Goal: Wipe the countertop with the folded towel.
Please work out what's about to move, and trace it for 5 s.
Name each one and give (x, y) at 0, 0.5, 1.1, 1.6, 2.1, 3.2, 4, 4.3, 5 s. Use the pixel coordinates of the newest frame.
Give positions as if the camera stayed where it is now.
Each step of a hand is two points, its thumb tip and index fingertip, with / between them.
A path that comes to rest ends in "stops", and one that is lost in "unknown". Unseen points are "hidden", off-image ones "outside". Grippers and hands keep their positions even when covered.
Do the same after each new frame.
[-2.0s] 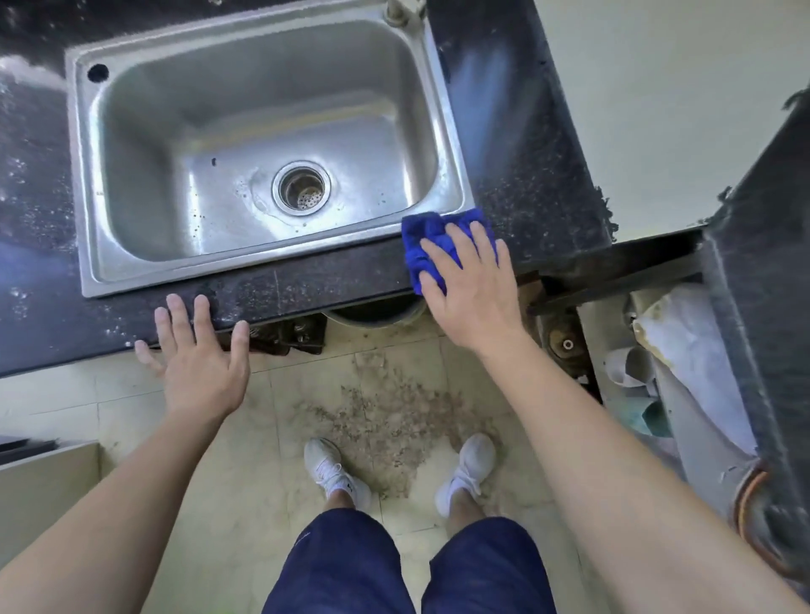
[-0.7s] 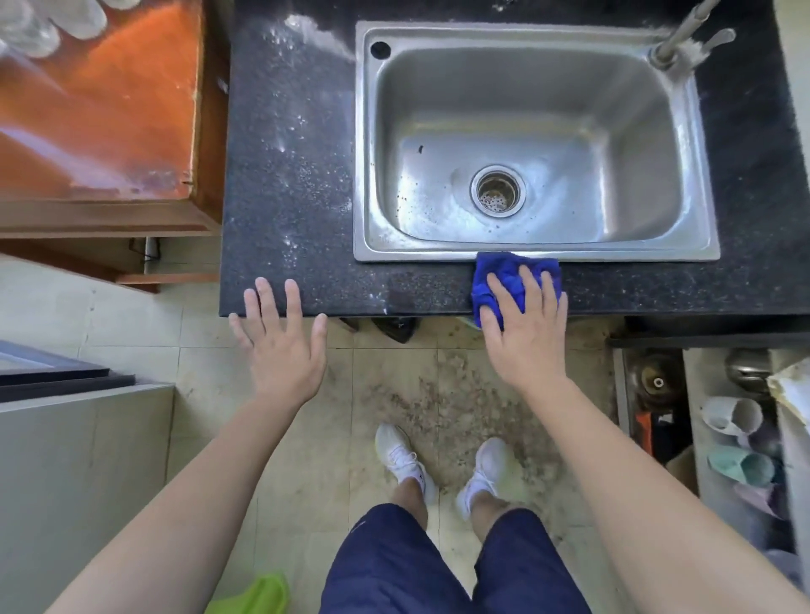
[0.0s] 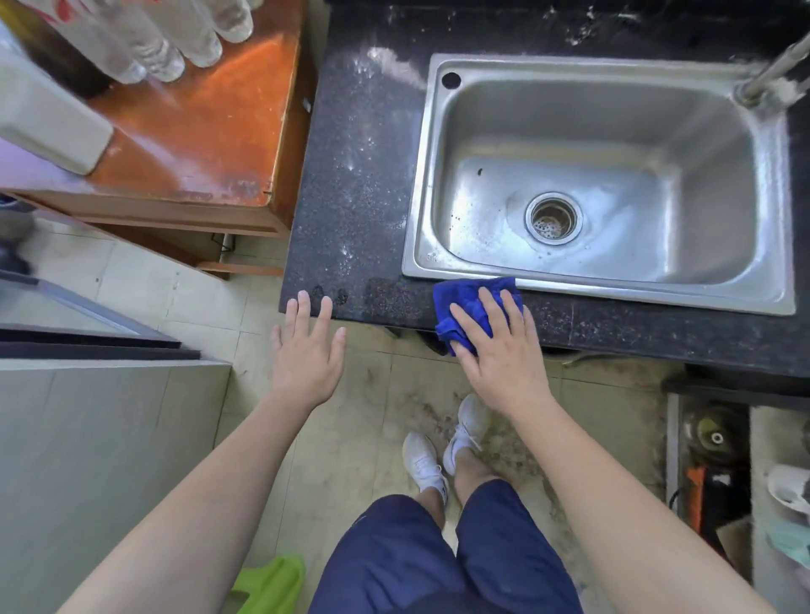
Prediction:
blue towel: (476, 310) (486, 307) (323, 245) (303, 264) (369, 156) (335, 116) (350, 179) (356, 168) (352, 21)
left hand: (337, 330)/(322, 302) (332, 330)/(325, 308) (236, 268)/(234, 241) (255, 196)/(247, 165) (285, 173)/(267, 141) (283, 168)/(271, 140) (280, 164)/(269, 142) (283, 154)/(271, 140) (293, 87)/(282, 60)
right hand: (458, 343)/(461, 309) (460, 336)/(469, 305) (299, 277)/(310, 252) (280, 297)/(287, 271) (346, 172)/(358, 147) (313, 140)/(322, 113) (339, 208)/(339, 181) (337, 194)/(344, 166) (325, 35)/(339, 16)

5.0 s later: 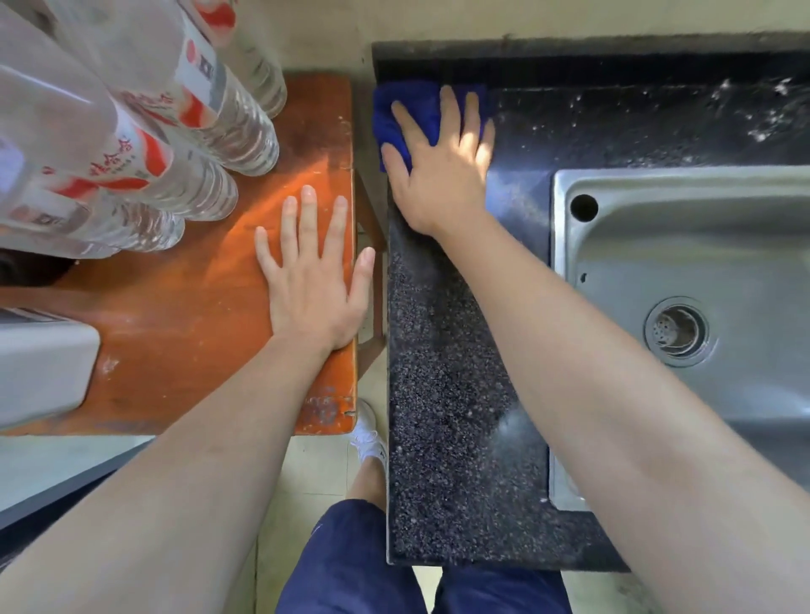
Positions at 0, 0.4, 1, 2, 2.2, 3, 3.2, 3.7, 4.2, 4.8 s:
blue towel: (428, 123) (570, 118) (553, 118) (491, 208) (483, 372) (493, 210) (491, 150) (484, 120) outside (653, 119)
left hand: (362, 249)/(334, 200) (363, 250)/(336, 200) (363, 249)/(335, 199) (368, 251)/(335, 200) (374, 257)/(337, 202) (376, 259)/(338, 205) (377, 257)/(338, 202) (371, 254)/(337, 203) (566, 188)/(525, 142) (565, 189)/(526, 148)
right hand: (393, 151)/(404, 111) (542, 132)/(567, 96) (515, 136)/(538, 98) (449, 238)/(471, 195) (442, 397)/(468, 352) (454, 234)/(480, 193) (448, 167)/(474, 127) (449, 144)/(463, 104) (784, 134)/(805, 98) (616, 144)/(626, 103)

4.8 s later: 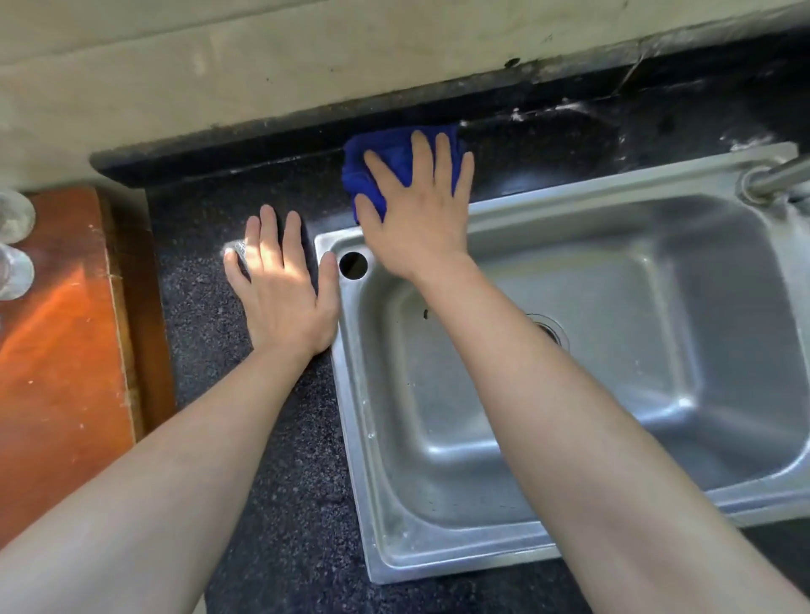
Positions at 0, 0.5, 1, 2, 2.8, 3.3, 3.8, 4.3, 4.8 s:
blue towel: (399, 168) (623, 124) (447, 158) (589, 128) (457, 153) (361, 170) (578, 128) (400, 168) (653, 116)
right hand: (365, 200)/(375, 157) (582, 141)/(614, 110) (425, 192)/(432, 157) (563, 149)/(585, 117) (437, 176)/(448, 139) (336, 195)/(348, 162) (549, 149)/(570, 118) (374, 193)/(381, 155) (627, 136)/(637, 99)

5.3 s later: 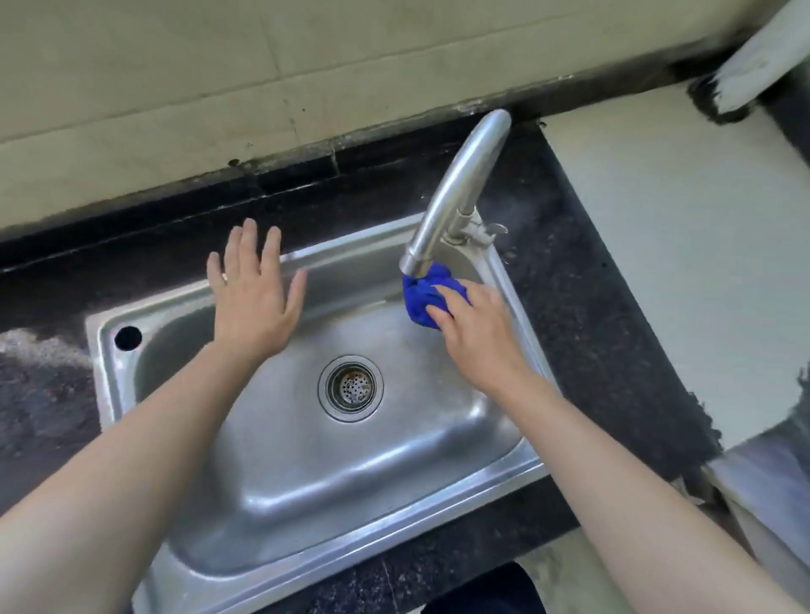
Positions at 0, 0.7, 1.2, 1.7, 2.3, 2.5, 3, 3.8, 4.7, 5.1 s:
blue towel: (433, 296) (546, 237) (514, 155) (450, 171) (448, 168) (397, 185) (506, 144) (490, 157) (540, 241) (609, 440)
left hand: (296, 272)/(267, 233) (352, 247)/(323, 197) (360, 239)/(323, 196) (367, 229)/(325, 201) (366, 230)/(326, 200) (365, 229)/(325, 200) (365, 229)/(325, 201) (365, 231)/(322, 204) (375, 232)/(319, 203) (316, 366)/(287, 327)
right hand: (437, 306)/(439, 292) (521, 266)/(512, 245) (497, 179)/(487, 163) (442, 191)/(433, 183) (444, 189)/(432, 179) (397, 199)/(381, 197) (491, 149)/(492, 153) (476, 170)/(480, 159) (521, 273)/(520, 254) (576, 455)/(585, 436)

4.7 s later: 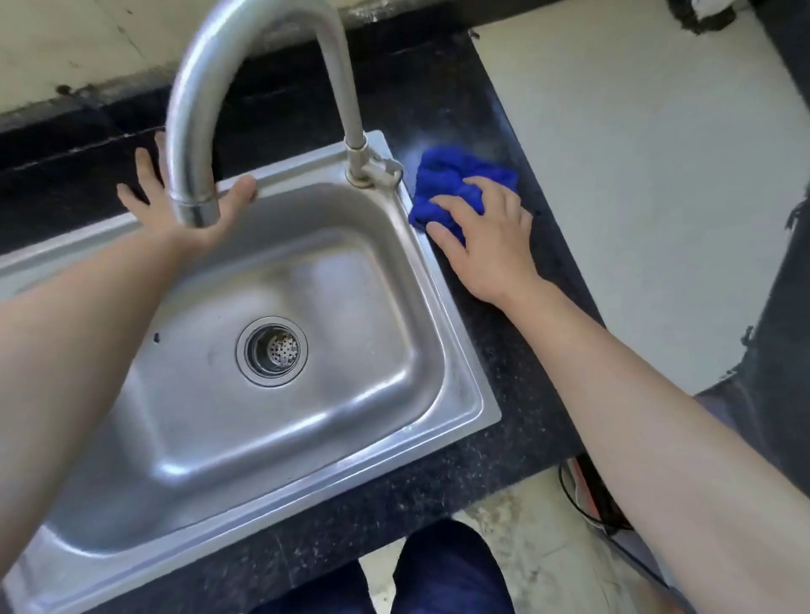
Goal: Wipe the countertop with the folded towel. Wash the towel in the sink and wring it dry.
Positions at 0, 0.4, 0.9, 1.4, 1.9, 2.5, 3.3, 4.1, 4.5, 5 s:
blue towel: (458, 187) (519, 412) (42, 601) (8, 530) outside outside (158, 451) (295, 286) (198, 310) (193, 312)
left hand: (260, 180)/(202, 145) (187, 341)/(159, 296) outside outside outside outside outside (221, 312)/(204, 283) (132, 295)/(91, 254) (144, 289)/(116, 248)
right hand: (436, 227)/(439, 203) (481, 428)/(501, 406) outside outside/(1, 537) outside outside (144, 466)/(170, 436) (370, 237)/(377, 247) (391, 211)/(388, 178) (346, 299)/(347, 255)

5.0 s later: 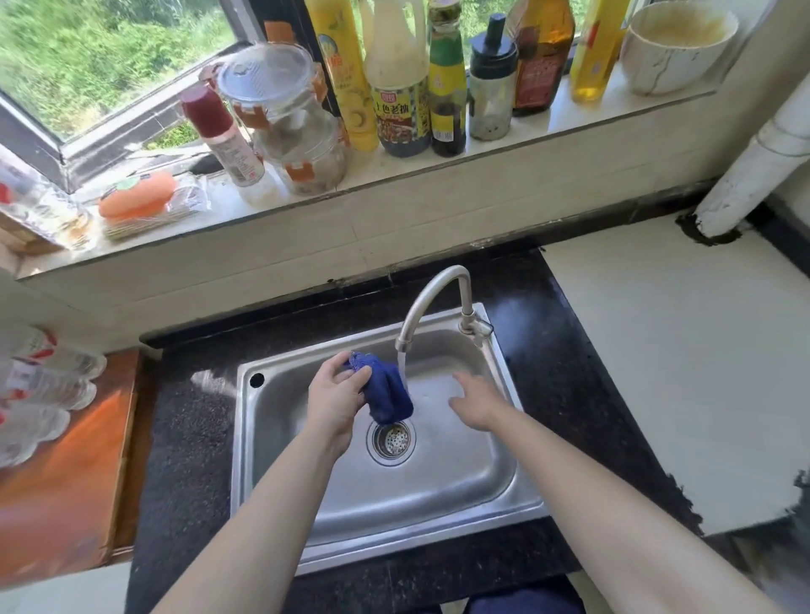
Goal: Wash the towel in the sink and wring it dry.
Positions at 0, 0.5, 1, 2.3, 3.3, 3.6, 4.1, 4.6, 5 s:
blue towel: (382, 387) (395, 414) (409, 417) (407, 404) (409, 455) (405, 455) (393, 432) (404, 410) (401, 426)
left hand: (369, 373)/(356, 354) (369, 399)/(372, 400) (366, 417)/(357, 408) (380, 401)/(383, 397) (385, 459)/(378, 459) (378, 453)/(371, 452) (358, 443)/(356, 429) (362, 420)/(363, 431) (384, 452)/(369, 422)
right hand: (453, 396)/(455, 371) (426, 392)/(418, 400) (438, 413)/(450, 414) (429, 389)/(425, 383) (426, 439)/(434, 448) (409, 418)/(419, 424) (439, 424)/(434, 405) (439, 387)/(442, 403) (425, 453)/(417, 410)

